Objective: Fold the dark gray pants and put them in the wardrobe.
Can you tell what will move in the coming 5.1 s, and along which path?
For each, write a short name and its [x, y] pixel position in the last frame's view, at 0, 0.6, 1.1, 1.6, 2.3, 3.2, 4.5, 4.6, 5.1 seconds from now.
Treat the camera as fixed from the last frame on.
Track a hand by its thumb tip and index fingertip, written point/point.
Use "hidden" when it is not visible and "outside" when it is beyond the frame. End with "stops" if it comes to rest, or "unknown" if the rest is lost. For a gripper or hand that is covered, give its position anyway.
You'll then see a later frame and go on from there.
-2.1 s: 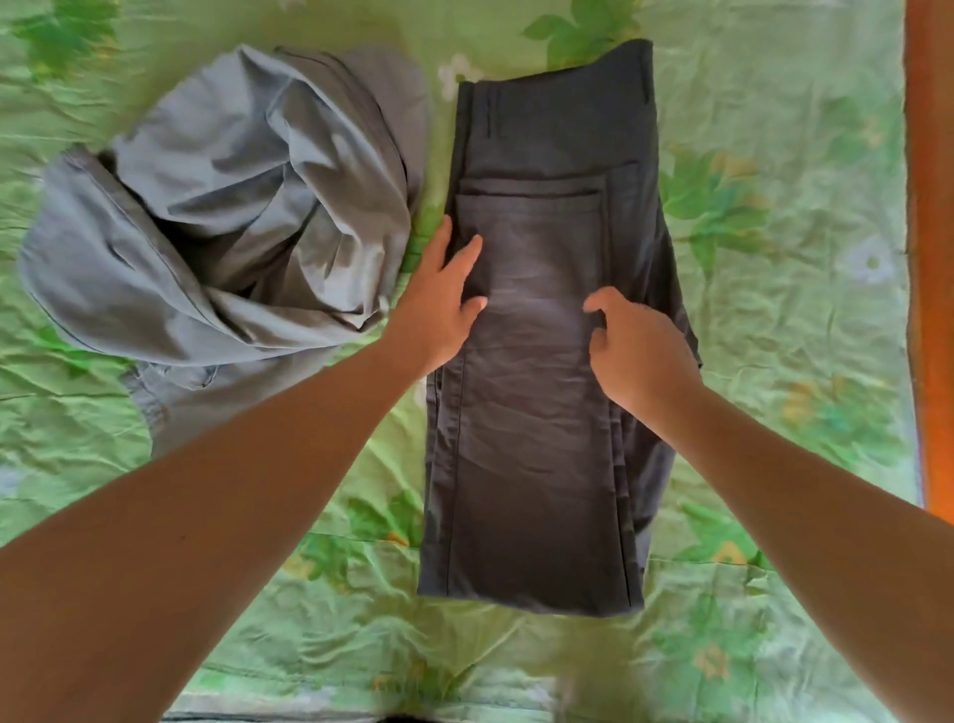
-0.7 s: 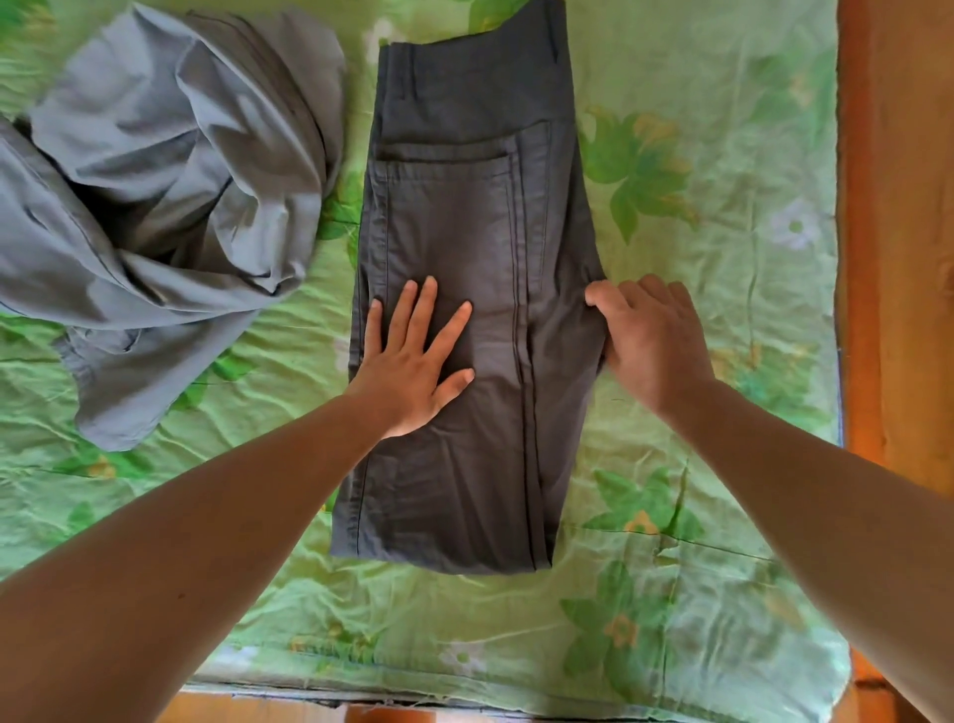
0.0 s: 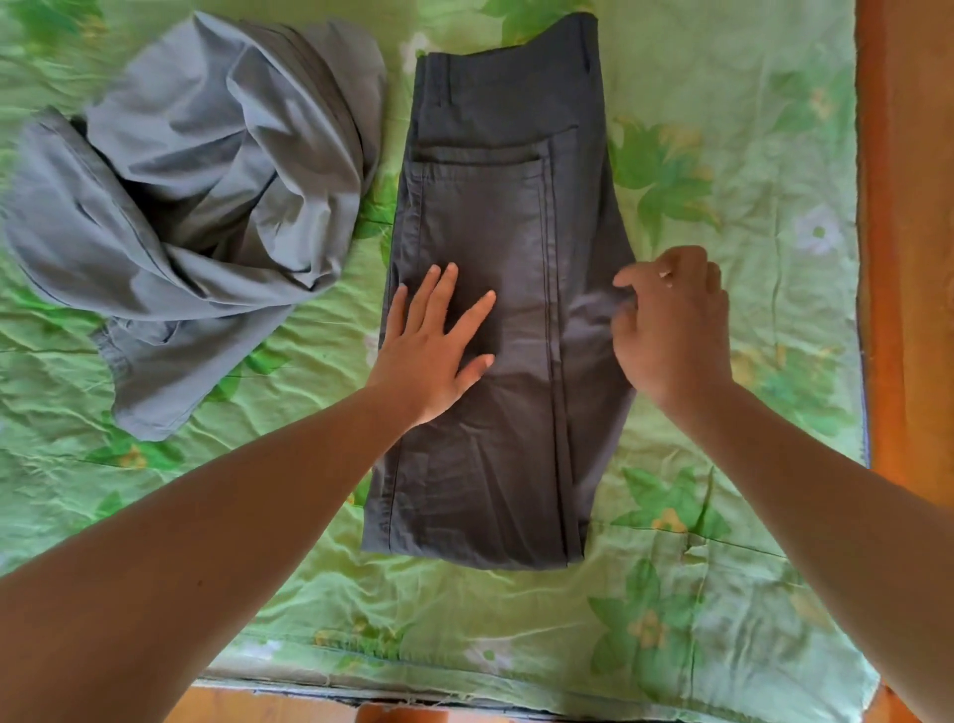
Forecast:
dark gray pants: [501, 303] [493, 309] [489, 291] [489, 282] [496, 287] [493, 337] [489, 387] [486, 382] [481, 347]
left hand: [487, 352]/[485, 290] [422, 201]/[404, 169] [424, 154]/[420, 146] [449, 220]/[437, 162] [395, 461]/[405, 429] [353, 523]/[389, 502] [392, 463]/[406, 451] [390, 439]/[398, 427] [410, 345]/[392, 280]
right hand: [631, 311]/[622, 284] [510, 203]/[553, 185] [520, 152]/[524, 157] [485, 246]/[500, 186] [547, 491]/[549, 446] [565, 553]/[547, 524] [552, 468]/[544, 464] [560, 440]/[546, 437] [539, 325]/[550, 264]

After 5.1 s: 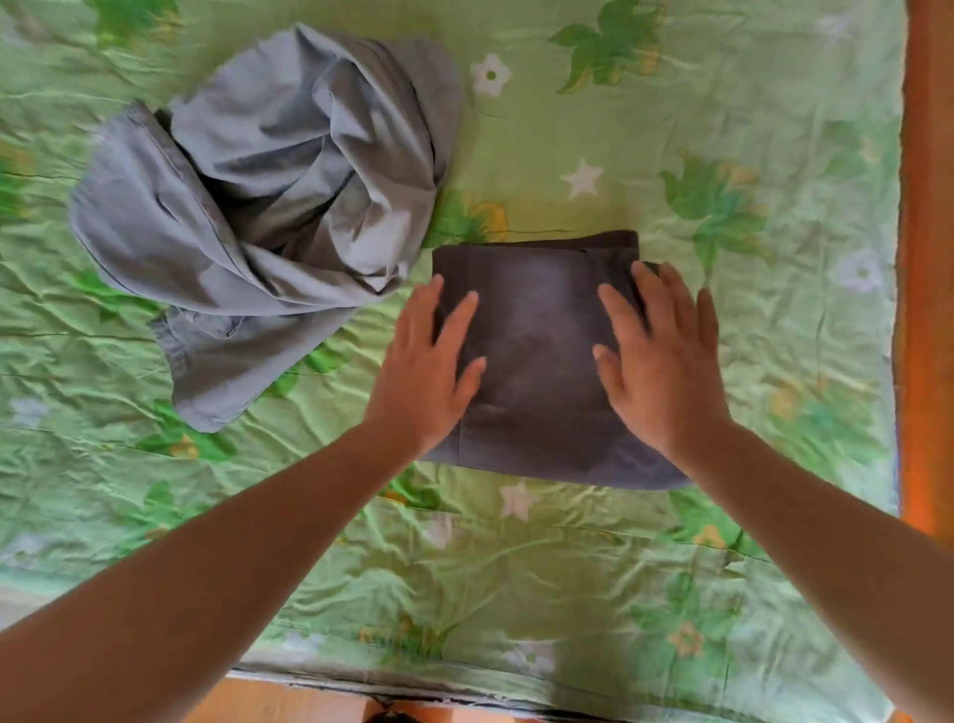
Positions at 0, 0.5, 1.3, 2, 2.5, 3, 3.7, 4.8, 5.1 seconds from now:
dark gray pants: [546, 362] [545, 354] [554, 361] [616, 223] [572, 334] [570, 335] [574, 335] hidden hidden
left hand: [477, 356]/[464, 293] [505, 364]/[499, 306] [493, 289]/[499, 224] [511, 185]/[519, 144] [496, 389]/[500, 349] [526, 340]/[514, 280] [492, 352]/[469, 293] unknown
right hand: [603, 345]/[617, 287] [557, 300]/[594, 248] [569, 285]/[577, 226] [735, 172]/[741, 157] [583, 410]/[593, 377] [546, 343]/[569, 285] [618, 347]/[662, 304] unknown

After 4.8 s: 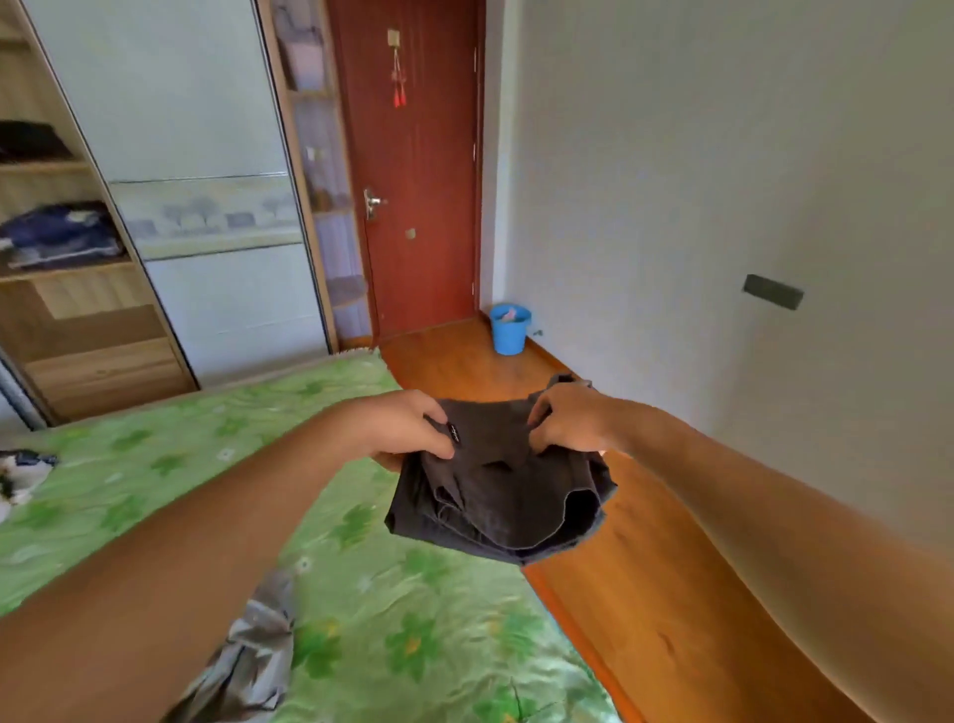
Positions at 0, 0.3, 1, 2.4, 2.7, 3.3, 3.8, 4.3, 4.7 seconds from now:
dark gray pants: [499, 474] [686, 383] [922, 301] [559, 181] [534, 165] [428, 160] [357, 176] [312, 186] [250, 198]
left hand: [456, 444]/[455, 423] [636, 351]/[626, 327] [878, 279]/[865, 261] [541, 167]/[538, 171] [519, 153]/[517, 158] [412, 153]/[410, 156] [346, 168]/[339, 170] [303, 180]/[295, 183] [242, 194]/[234, 198]
right hand: [526, 445]/[530, 435] [734, 351]/[727, 348] outside [575, 161]/[572, 160] [547, 150]/[548, 146] [438, 146]/[438, 143] [364, 162]/[356, 166] [310, 171]/[303, 175] [248, 182]/[238, 185]

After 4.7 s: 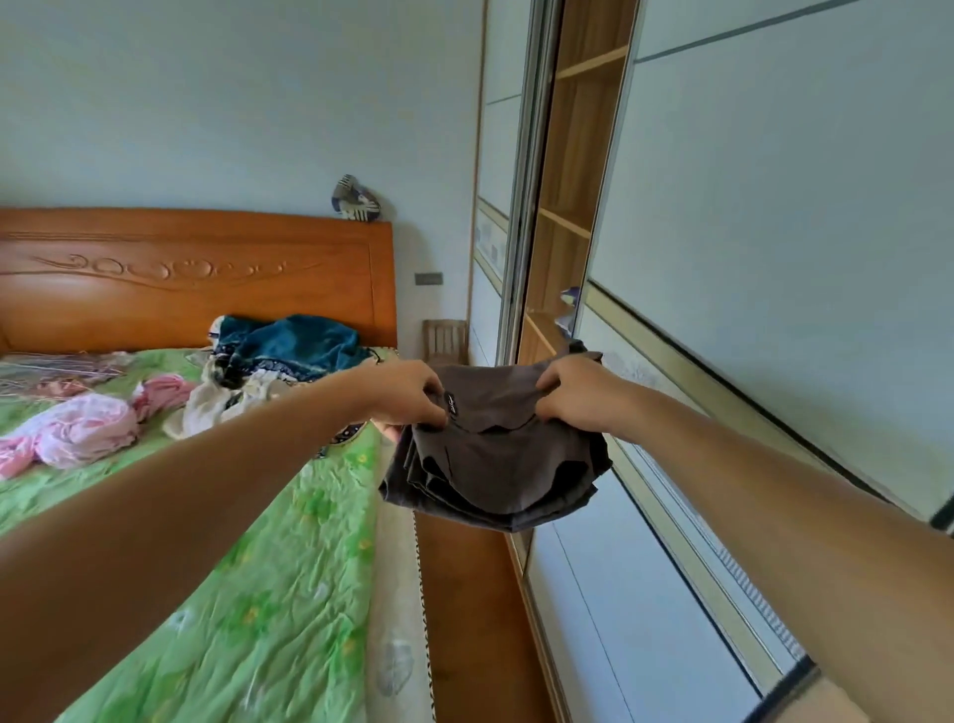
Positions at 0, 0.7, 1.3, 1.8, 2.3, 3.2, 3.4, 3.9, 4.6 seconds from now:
dark gray pants: [495, 443] [454, 328] [460, 236] [494, 206] [567, 184] [636, 211] [631, 206] [581, 208] [588, 217]
left hand: [446, 419]/[443, 410] [414, 311]/[411, 312] [438, 223]/[439, 219] [475, 193]/[478, 193] [556, 177]/[564, 175] [632, 203]/[650, 198] [623, 198]/[635, 197] [575, 203]/[584, 201] [581, 211]/[590, 208]
right hand: [540, 409]/[545, 397] [476, 295]/[480, 296] [479, 218]/[483, 220] [516, 190]/[518, 188] [592, 176]/[596, 169] [662, 202]/[657, 200] [656, 194]/[665, 193] [598, 203]/[612, 204] [580, 212]/[607, 219]

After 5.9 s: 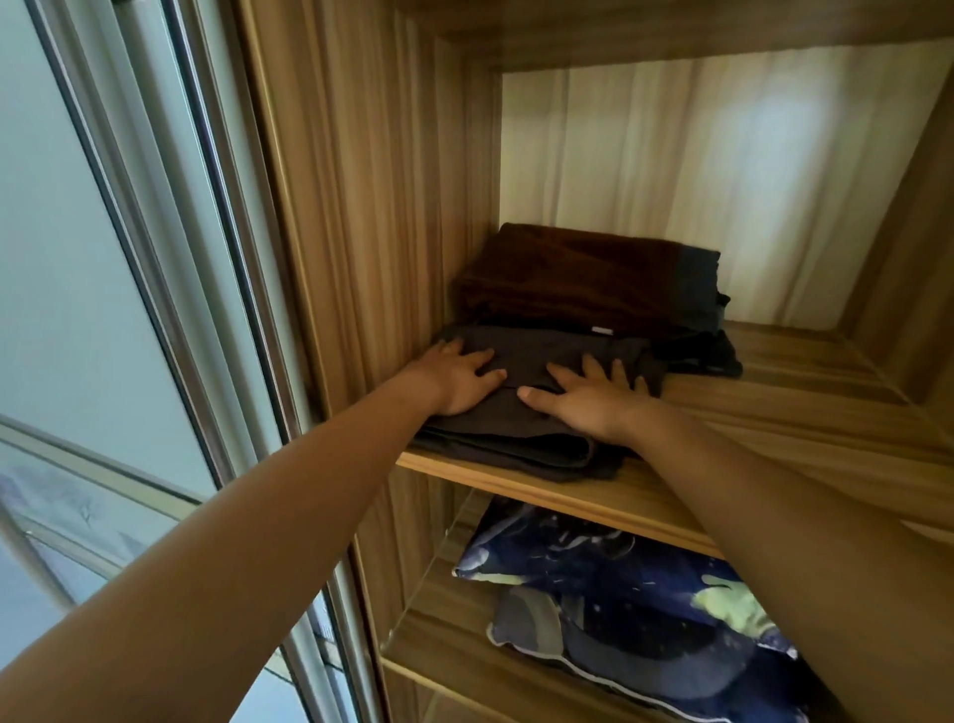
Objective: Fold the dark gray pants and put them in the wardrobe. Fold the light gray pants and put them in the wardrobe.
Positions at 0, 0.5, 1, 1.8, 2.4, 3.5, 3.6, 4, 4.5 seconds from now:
dark gray pants: [525, 397] [547, 402] [547, 402] hidden hidden hidden hidden hidden hidden
left hand: [507, 370]/[490, 346] [606, 365]/[587, 334] [819, 411]/[790, 374] unknown
right hand: [514, 386]/[547, 360] [673, 373]/[683, 338] [928, 466]/outside unknown

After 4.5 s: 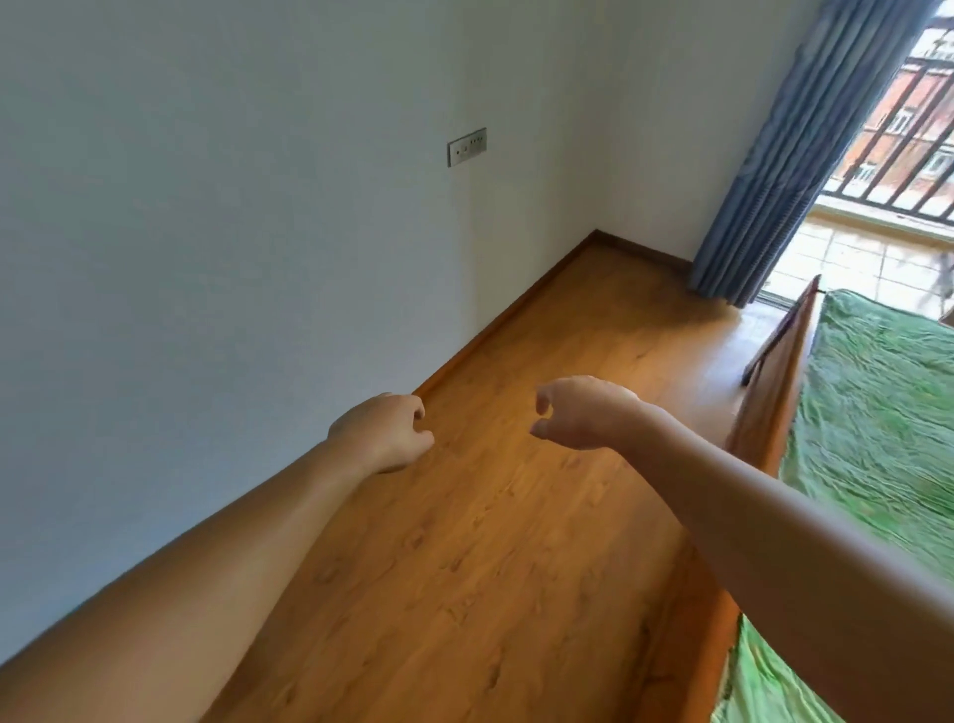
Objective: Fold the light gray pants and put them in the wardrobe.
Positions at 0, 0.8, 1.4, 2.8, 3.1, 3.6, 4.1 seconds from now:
left hand: [430, 426]/[424, 406] [655, 231]/[652, 224] [719, 145]/[723, 143] outside outside outside outside
right hand: [532, 423]/[540, 411] [718, 247]/[729, 251] [766, 159]/[775, 166] outside outside outside outside

